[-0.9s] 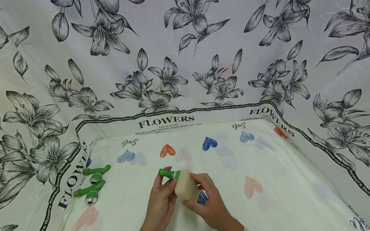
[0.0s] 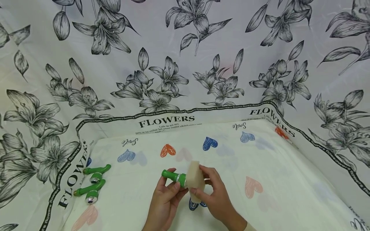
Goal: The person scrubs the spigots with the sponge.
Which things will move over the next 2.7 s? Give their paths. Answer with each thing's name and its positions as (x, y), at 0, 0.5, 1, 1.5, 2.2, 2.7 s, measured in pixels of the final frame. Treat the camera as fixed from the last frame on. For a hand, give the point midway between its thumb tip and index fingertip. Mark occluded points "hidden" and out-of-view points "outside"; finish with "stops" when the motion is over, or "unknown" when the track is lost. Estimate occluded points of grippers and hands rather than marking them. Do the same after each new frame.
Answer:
green spigot: (175, 176) (166, 174) (121, 168) (115, 174) (118, 175) (113, 178)
beige sponge: (195, 180) (183, 188) (194, 185) (201, 183) (186, 190) hidden
left hand: (174, 176) (159, 168) (118, 170) (111, 178) (119, 175) unknown
right hand: (191, 177) (180, 190) (190, 187) (195, 182) (184, 191) unknown

